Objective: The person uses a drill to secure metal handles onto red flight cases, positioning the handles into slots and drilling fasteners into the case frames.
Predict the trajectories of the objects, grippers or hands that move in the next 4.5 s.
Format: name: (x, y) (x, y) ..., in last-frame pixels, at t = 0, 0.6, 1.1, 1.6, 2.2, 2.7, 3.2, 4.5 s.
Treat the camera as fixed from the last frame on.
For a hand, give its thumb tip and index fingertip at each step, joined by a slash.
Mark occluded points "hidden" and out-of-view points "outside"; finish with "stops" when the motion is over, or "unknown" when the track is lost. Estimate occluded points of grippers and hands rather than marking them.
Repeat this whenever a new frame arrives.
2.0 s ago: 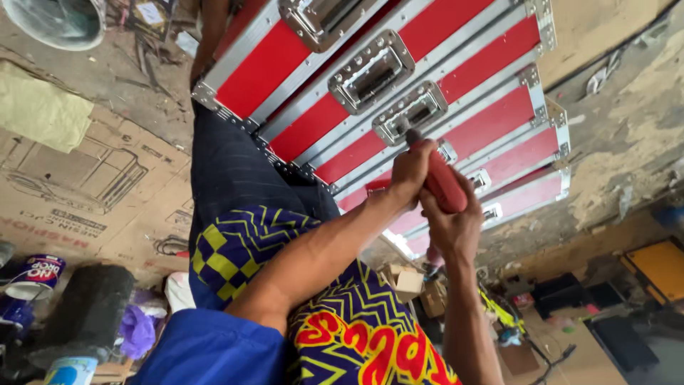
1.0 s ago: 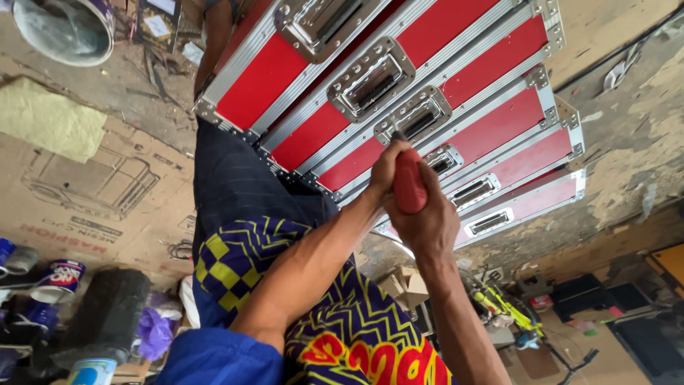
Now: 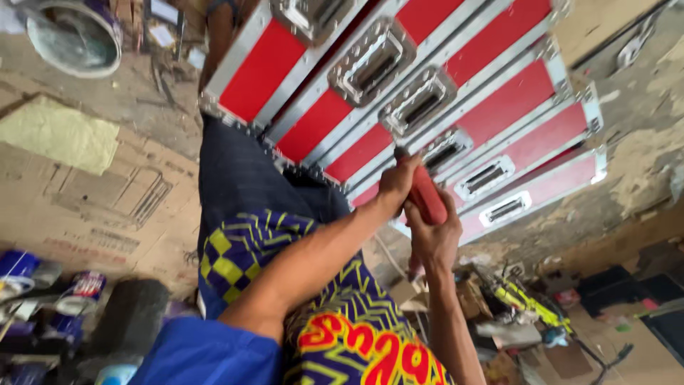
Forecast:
red electric drill: (425, 194) (425, 190) (414, 183) (418, 174) (425, 178) (443, 173) (427, 199) (427, 177)
left hand: (418, 154)/(420, 171) (418, 158)/(420, 174) (409, 149)/(413, 160) (414, 139)/(422, 152) (426, 148)/(429, 154) (428, 146)/(431, 155) (432, 168)/(427, 176) (404, 116)/(433, 92)
right hand: (409, 202)/(431, 184) (408, 203)/(431, 182) (400, 198)/(427, 169) (396, 194)/(425, 166) (407, 197)/(429, 165) (416, 190)/(440, 161) (414, 212)/(441, 187) (412, 190)/(437, 166)

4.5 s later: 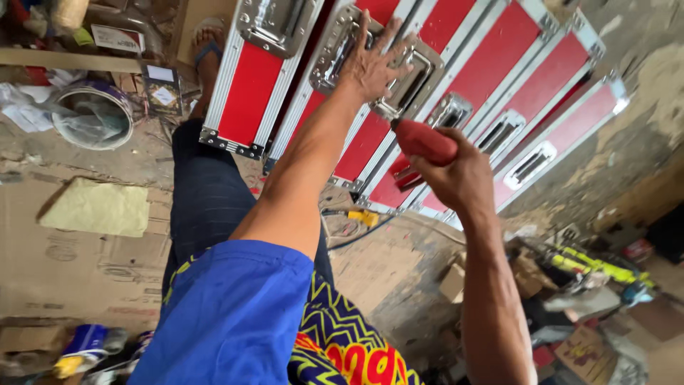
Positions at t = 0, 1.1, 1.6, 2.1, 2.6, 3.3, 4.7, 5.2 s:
red electric drill: (426, 144) (409, 277) (412, 286) (378, 292) (320, 344) (366, 364) (381, 351) (404, 326)
recessed metal handle: (408, 79) (403, 74) (405, 87) (336, 162) (375, 148) (377, 159) (377, 159) (370, 147)
left hand: (393, 99)/(415, 67) (382, 69)/(366, 48) (395, 87)/(383, 63) (337, 143)/(335, 140) (351, 168)/(365, 159) (450, 115)/(445, 101) unknown
right hand: (414, 161)/(434, 131) (403, 293)/(416, 275) (407, 297)/(419, 285) (370, 300)/(382, 289) (314, 354)/(322, 344) (378, 342)/(378, 336) (379, 343)/(377, 336) (405, 330)/(407, 327)

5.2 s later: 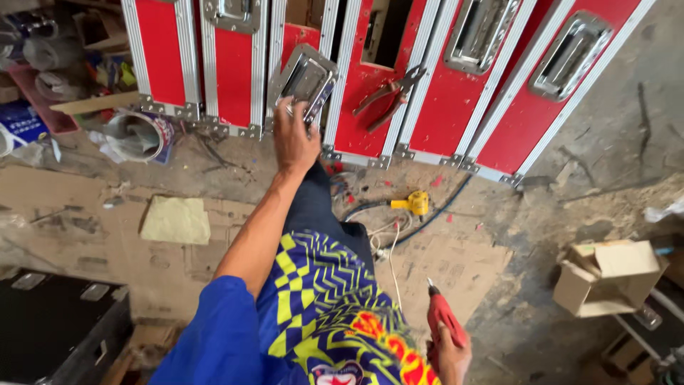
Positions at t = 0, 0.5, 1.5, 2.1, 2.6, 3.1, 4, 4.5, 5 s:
red electric drill: (444, 319) (484, 319) (489, 299) (464, 147) (458, 85) (451, 89) (412, 72) (414, 38) (443, 25)
recessed metal handle: (306, 80) (301, 86) (301, 86) (302, 59) (296, 82) stops
red-handled pliers: (391, 96) (404, 85) (446, 128) stops
left hand: (313, 125)/(303, 102) (399, 109)/(384, 81) unknown
right hand: (443, 323)/(450, 322) (481, 324)/(487, 324) (482, 307)/(500, 300) (454, 165)/(486, 140) (453, 104)/(474, 78) (439, 103)/(466, 71) (402, 87)/(416, 45) (401, 56)/(417, 15) (411, 40)/outside

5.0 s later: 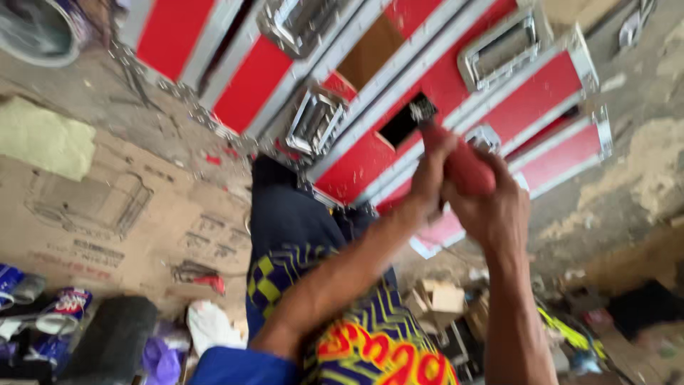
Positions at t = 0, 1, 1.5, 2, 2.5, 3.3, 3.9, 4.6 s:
red electric drill: (458, 160) (422, 164) (424, 203) (406, 205) (395, 187) (481, 149) (478, 152) (502, 160)
left hand: (442, 129)/(455, 133) (413, 140)/(428, 151) (423, 184)/(434, 191) (315, 143)/(287, 107) (324, 147)/(288, 106) (323, 144)/(290, 101) (325, 148)/(292, 105) (322, 143)/(290, 102)
right hand: (441, 173)/(475, 142) (409, 180)/(430, 152) (414, 222)/(440, 196) (396, 223)/(421, 201) (382, 212)/(407, 182) (477, 161)/(489, 141) (473, 165)/(488, 147) (489, 171)/(507, 151)

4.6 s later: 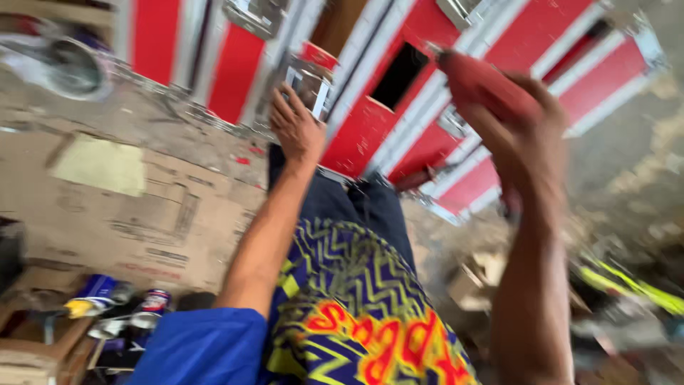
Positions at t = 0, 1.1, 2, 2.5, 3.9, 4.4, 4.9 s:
red electric drill: (488, 91) (502, 236) (451, 157) (433, 126) (464, 160) (488, 239) (489, 199)
recessed metal handle: (308, 89) (339, 89) (334, 105) (335, 107) (259, 100) stops
recessed metal handle: (462, 11) (462, 11) (462, 11) (462, 11) (462, 11) (430, 13) (403, 15)
left hand: (323, 121)/(281, 84) (342, 122)/(313, 73) (342, 140)/(314, 95) (343, 140)/(316, 95) (279, 129)/(240, 91) unknown
right hand: (473, 106)/(495, 80) (494, 252)/(513, 230) (446, 171)/(459, 150) (427, 142)/(447, 116) (460, 178)/(478, 151) (484, 254)/(501, 238) (485, 214)/(502, 194)

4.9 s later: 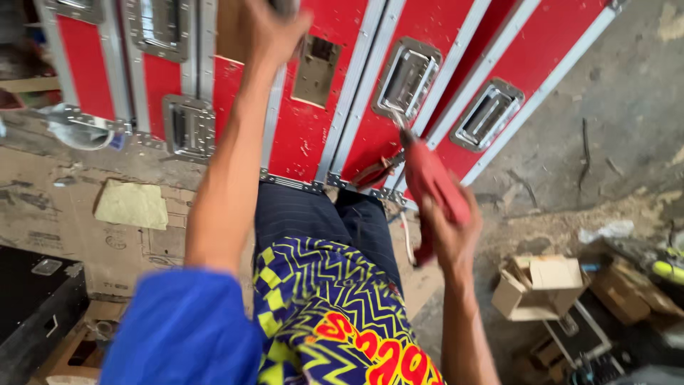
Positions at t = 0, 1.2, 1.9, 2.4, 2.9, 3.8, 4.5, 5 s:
red electric drill: (433, 182) (350, 24) (427, 36) (457, 238) (461, 230) (420, 243) (437, 231) (285, 235)
recessed metal handle: (190, 126) (190, 126) (190, 126) (190, 126) (190, 126) (190, 126) (203, 118) (159, 117)
recessed metal handle: (280, 6) (231, 132) (249, 144) (253, 77) (334, 59) (334, 69) stops
left hand: (306, 13)/outside (284, 77)/(255, 54) (287, 160)/(242, 133) (290, 103)/(235, 64) (355, 89)/(327, 48) (390, 153)/(405, 108) (237, 140)/(188, 112) (204, 139)/(152, 96)
right hand: (428, 199)/(450, 174) (344, 20)/(363, 39) (420, 86)/(437, 26) (451, 251)/(468, 235) (451, 247)/(477, 225) (411, 256)/(431, 242) (428, 241)/(448, 231) (273, 247)/(298, 233)

